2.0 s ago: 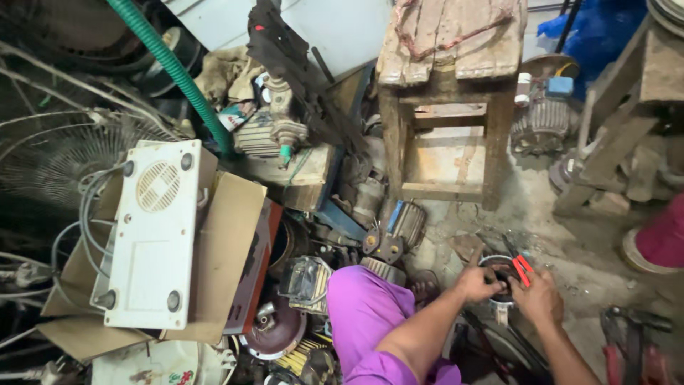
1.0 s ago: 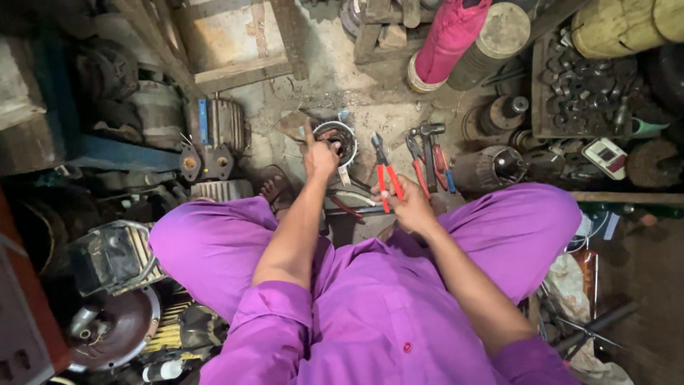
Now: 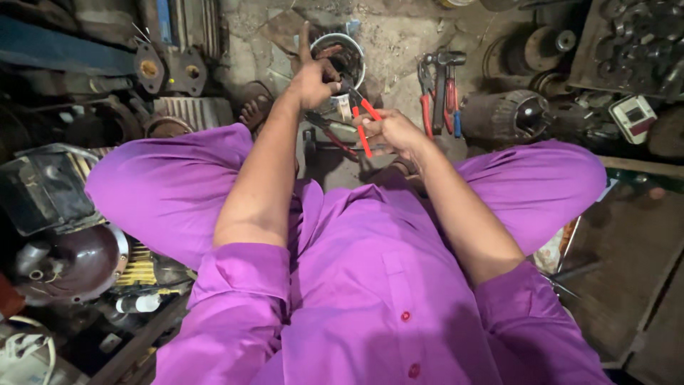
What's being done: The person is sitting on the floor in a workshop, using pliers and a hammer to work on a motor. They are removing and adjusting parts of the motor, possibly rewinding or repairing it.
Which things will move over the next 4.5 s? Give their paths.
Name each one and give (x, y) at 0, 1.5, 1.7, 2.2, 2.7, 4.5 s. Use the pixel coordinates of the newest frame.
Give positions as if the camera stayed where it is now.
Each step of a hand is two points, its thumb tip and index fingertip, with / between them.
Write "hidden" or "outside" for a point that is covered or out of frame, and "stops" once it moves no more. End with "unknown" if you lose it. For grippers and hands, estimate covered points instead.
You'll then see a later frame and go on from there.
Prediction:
red-handled cutting pliers: (360, 112) (360, 105) (358, 105) (366, 106) (364, 114) (367, 76)
round motor housing with copper windings: (337, 64) (340, 65) (340, 67) (340, 69) (340, 72) (335, 79)
right hand: (365, 123)/(355, 122) (373, 106)/(369, 122) (369, 108)/(361, 118) (378, 106)/(370, 116) (373, 117)/(365, 132) (341, 67)/(359, 64)

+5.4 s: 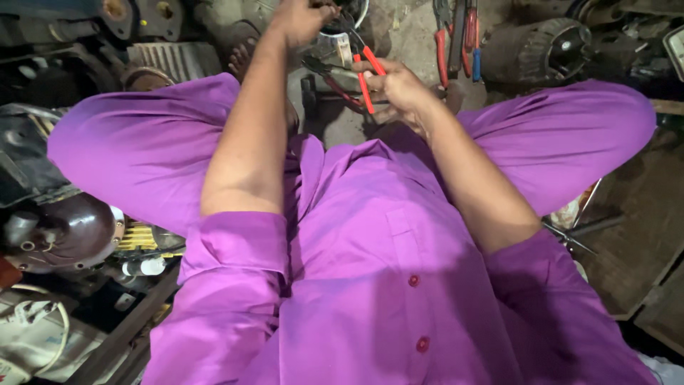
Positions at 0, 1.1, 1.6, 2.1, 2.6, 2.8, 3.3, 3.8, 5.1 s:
red-handled cutting pliers: (361, 59) (358, 57) (361, 55) (381, 47) (370, 49) (369, 51) (373, 53) (357, 48) (369, 51)
round motor housing with copper windings: (338, 11) (341, 20) (339, 12) (339, 12) (344, 17) (345, 15) (339, 4) outside outside
left hand: (336, 11)/(335, 8) (334, 46)/(332, 23) (336, 54)/(330, 28) (332, 49)/(330, 20) (341, 43)/(340, 21) (337, 45)/(338, 22) (335, 45)/(334, 21) (330, 41)/(336, 19) (331, 39)/(332, 18)
right hand: (364, 76)/(354, 67) (373, 63)/(352, 84) (366, 92)/(363, 98) (397, 78)/(411, 37) (384, 50)/(377, 69) (382, 50)/(383, 72) (382, 54)/(383, 77) (366, 48)/(365, 67) (371, 48)/(369, 68)

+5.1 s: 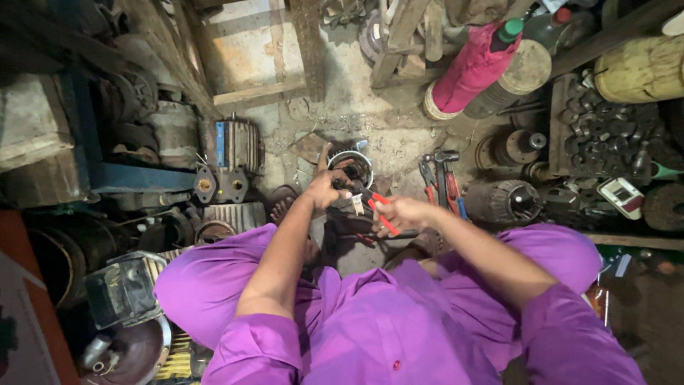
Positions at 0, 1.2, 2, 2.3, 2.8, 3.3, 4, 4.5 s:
red-handled cutting pliers: (377, 205) (400, 174) (409, 193) stops
round motor housing with copper windings: (349, 172) (350, 173) (351, 168) (350, 173) (350, 173) (346, 177) (330, 186) (342, 184)
left hand: (348, 199)/(349, 185) (352, 197)/(358, 182) (350, 178)/(347, 175) (346, 180)/(349, 176) (343, 194)/(351, 181) (358, 127)/(335, 124) (300, 113)/(335, 141) (371, 124)/(354, 128)
right hand: (378, 204)/(378, 218) (396, 182)/(396, 165) (347, 179)/(364, 138) (352, 165)/(359, 146) (355, 164)/(349, 149) (369, 191)/(354, 205) (362, 193)/(328, 207) (361, 189)/(337, 201)

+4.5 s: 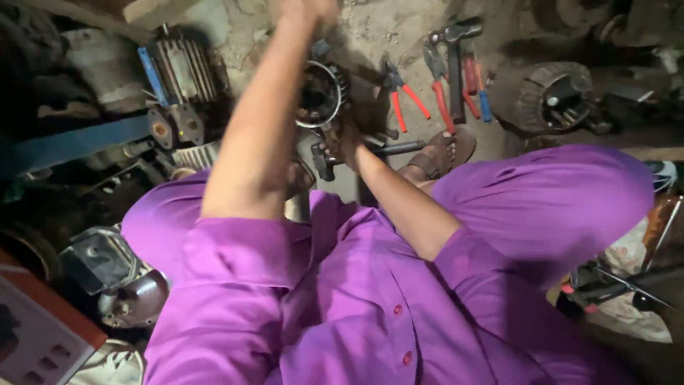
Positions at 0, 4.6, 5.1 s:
round motor housing with copper windings: (316, 94) (300, 114) (287, 95)
ribbed metal punch rod: (386, 133) (369, 104) (381, 103)
left hand: outside/(318, 6) (346, 115)/(365, 83) (367, 99)/(386, 83)
right hand: (342, 96)/(315, 117) (364, 110)/(370, 98) (428, 73)/(467, 46)

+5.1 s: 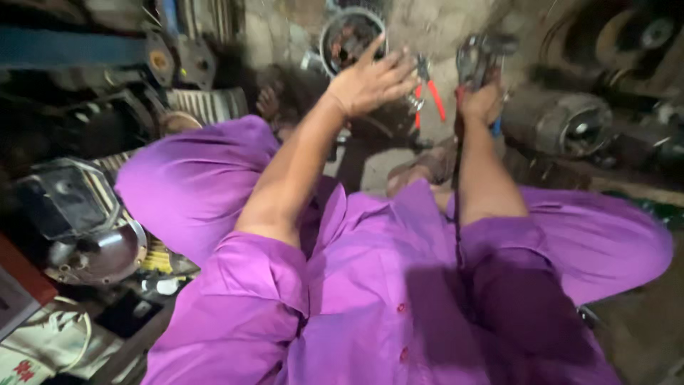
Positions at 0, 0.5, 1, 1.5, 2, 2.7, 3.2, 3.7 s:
wooden-handled hammer: (480, 68) (488, 67) (523, 104) (488, 159) (443, 136) (463, 114) (512, 113) (515, 113)
ribbed metal punch rod: (408, 96) (407, 83) (415, 76) (421, 82) (417, 80) (424, 81) (411, 71) hidden
left hand: (395, 88)/(419, 77) (384, 83)/(415, 67) (390, 74)/(421, 64) (400, 79)/(429, 66) (397, 78)/(426, 66) (403, 75)/(423, 59) (388, 68)/(409, 57) (390, 68)/(397, 62)
right hand: (454, 78)/(497, 61) (484, 56)/(475, 62) (492, 125)/(485, 114) (472, 174)/(449, 168) (429, 146)/(422, 145) (457, 134)/(456, 126) (503, 126)/(483, 126) (485, 123)/(514, 104)

